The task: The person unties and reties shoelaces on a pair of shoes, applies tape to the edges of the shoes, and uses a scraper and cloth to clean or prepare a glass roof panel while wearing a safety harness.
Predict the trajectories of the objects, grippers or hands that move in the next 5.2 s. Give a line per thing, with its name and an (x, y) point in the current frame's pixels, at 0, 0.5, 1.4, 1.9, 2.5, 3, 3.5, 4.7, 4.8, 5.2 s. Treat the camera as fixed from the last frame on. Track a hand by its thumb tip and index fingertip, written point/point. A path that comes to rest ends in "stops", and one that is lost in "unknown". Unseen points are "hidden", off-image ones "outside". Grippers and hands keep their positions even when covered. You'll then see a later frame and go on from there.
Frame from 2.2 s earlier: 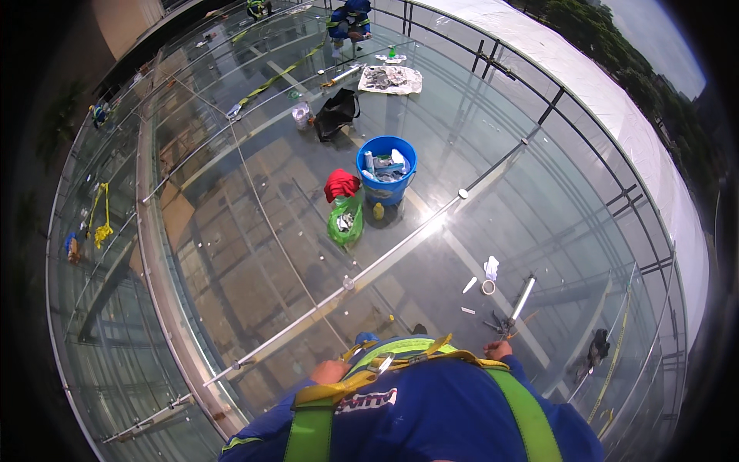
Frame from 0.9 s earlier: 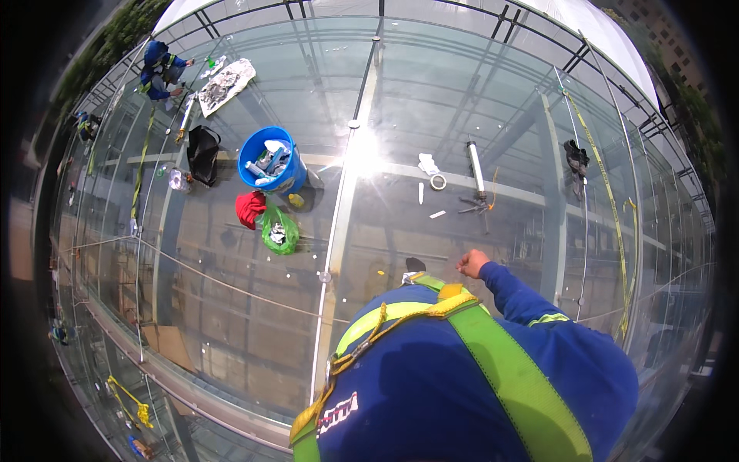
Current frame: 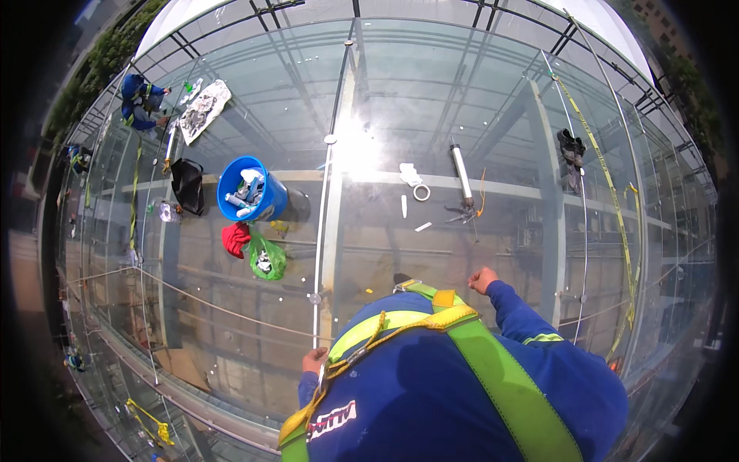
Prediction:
white masking tape roll: hidden (485, 245) (463, 220) (472, 205) hidden hidden hidden (457, 182) (446, 172) (391, 134)
left hand: (328, 352)/(325, 350) (339, 353)/(335, 353) (299, 297)/(296, 296) (314, 294)/(310, 294) (338, 298)/(335, 298) (332, 305)/(329, 304) (338, 314)/(334, 316) (345, 297)/(341, 299) (333, 291)/(329, 294) (284, 230)/(281, 233)
right hand: (469, 285)/(470, 281) (479, 256)/(482, 253) (454, 232)/(456, 227) (465, 217)/(466, 212) (465, 198)/(464, 194) (371, 85)/(372, 69) (431, 171)/(434, 166) (460, 177)/(462, 175) (450, 166)/(452, 164) (399, 132)/(398, 128)

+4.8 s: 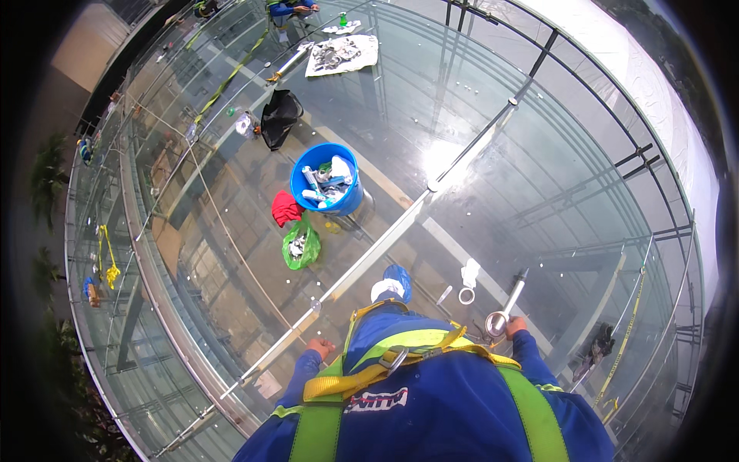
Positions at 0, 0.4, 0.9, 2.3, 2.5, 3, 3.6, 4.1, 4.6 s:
white masking tape roll: (497, 323) (487, 268) (512, 297) (505, 276) (502, 246) (360, 266) (336, 256) (318, 248) (512, 216)
left hand: (335, 344)/(330, 341) (332, 274)/(328, 270) (344, 303)/(338, 301) (370, 279)/(367, 275) (387, 268)/(383, 264) (375, 287)/(368, 283) (378, 299)/(371, 297) stops
right hand: (504, 323)/(507, 320) (494, 271)/(496, 264) (519, 298)/(520, 297) (524, 273)/(524, 263) (529, 238)/(523, 225) (526, 248)/(508, 238) (476, 303)/(454, 295) (504, 276)/(483, 261) (544, 208)/(537, 189)

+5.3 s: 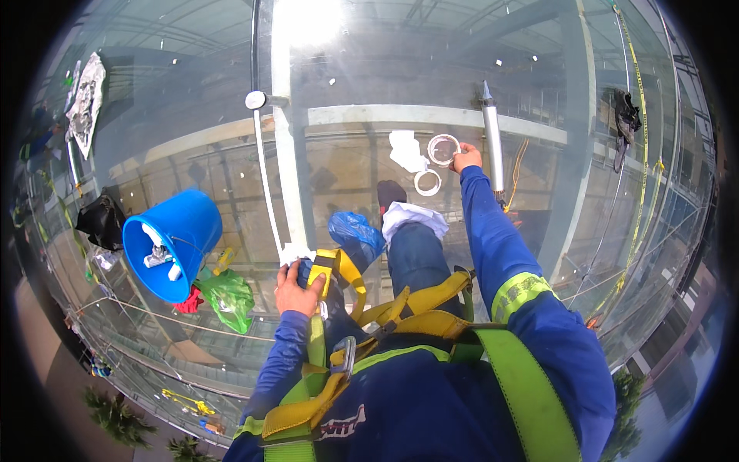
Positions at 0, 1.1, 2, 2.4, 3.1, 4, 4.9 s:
white masking tape roll: (443, 149) hidden hidden (420, 104) stops
small yellow bottle: (224, 260) (224, 260) (226, 262) (220, 240) (210, 183) (212, 193) (206, 231)
left hand: (321, 279)/(297, 261) (268, 222)/(260, 218) (228, 264)/(215, 271) (217, 248)/(207, 253) (200, 185)/(188, 187) (203, 198)/(192, 201) (194, 234)/(186, 237)
right hand: (453, 153)/(458, 145) (460, 130)/(460, 123) (461, 142)/(463, 134) (449, 197)/(455, 193) (420, 223)/(428, 227) (436, 178)/(441, 172) (454, 154)/(463, 152)

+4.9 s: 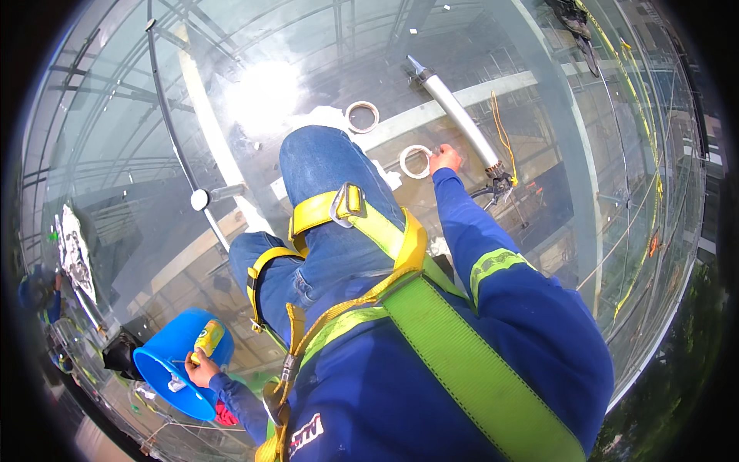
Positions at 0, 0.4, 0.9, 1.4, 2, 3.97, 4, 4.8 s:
small yellow bottle: (207, 341) (185, 315) (148, 219) (145, 212) stops
flat white scraper: hidden hidden (305, 72) (207, 56) (201, 62) (171, 72) stops
left hand: (196, 347)/(191, 351) (172, 317)/(168, 320) (145, 228)/(139, 227) (135, 178)/(124, 178) (174, 134)/(151, 170) unknown
right hand: (433, 155)/(442, 147) (426, 128)/(428, 125) (310, 85)/(315, 71) (209, 64)/(214, 60) (201, 66)/(206, 64) (172, 73)/(175, 72) stops

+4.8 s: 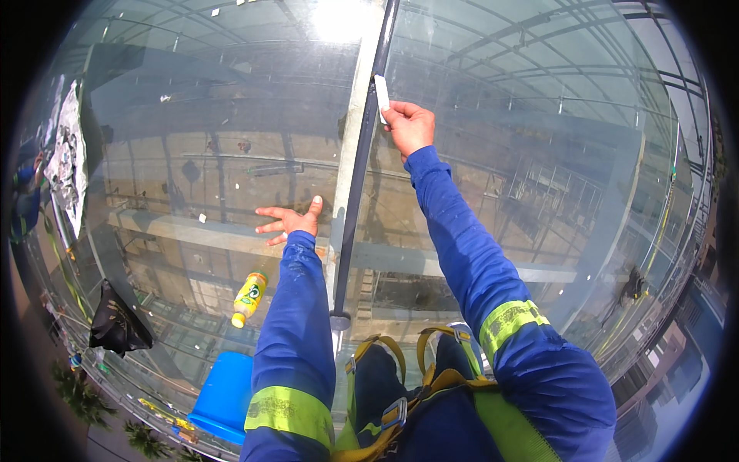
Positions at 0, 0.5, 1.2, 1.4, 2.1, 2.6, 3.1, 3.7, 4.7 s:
flat white scraper: (382, 97) (390, 113) (579, 56) (581, 113) (598, 190) (604, 43) (591, 25) (622, 89) outside
left hand: (321, 200)/(256, 213) (322, 199)/(258, 211) (317, 195)/(255, 207) (319, 192)/(259, 204) (494, 117)/(478, 87) (517, 99)/(499, 68) unknown
right hand: (385, 110)/(385, 105) (404, 120)/(401, 115) (579, 71)/(576, 70) (578, 124)/(575, 122) (594, 199)/(594, 194) (603, 48)/(605, 48) (592, 34)/(592, 33) (625, 104)/(618, 98) outside

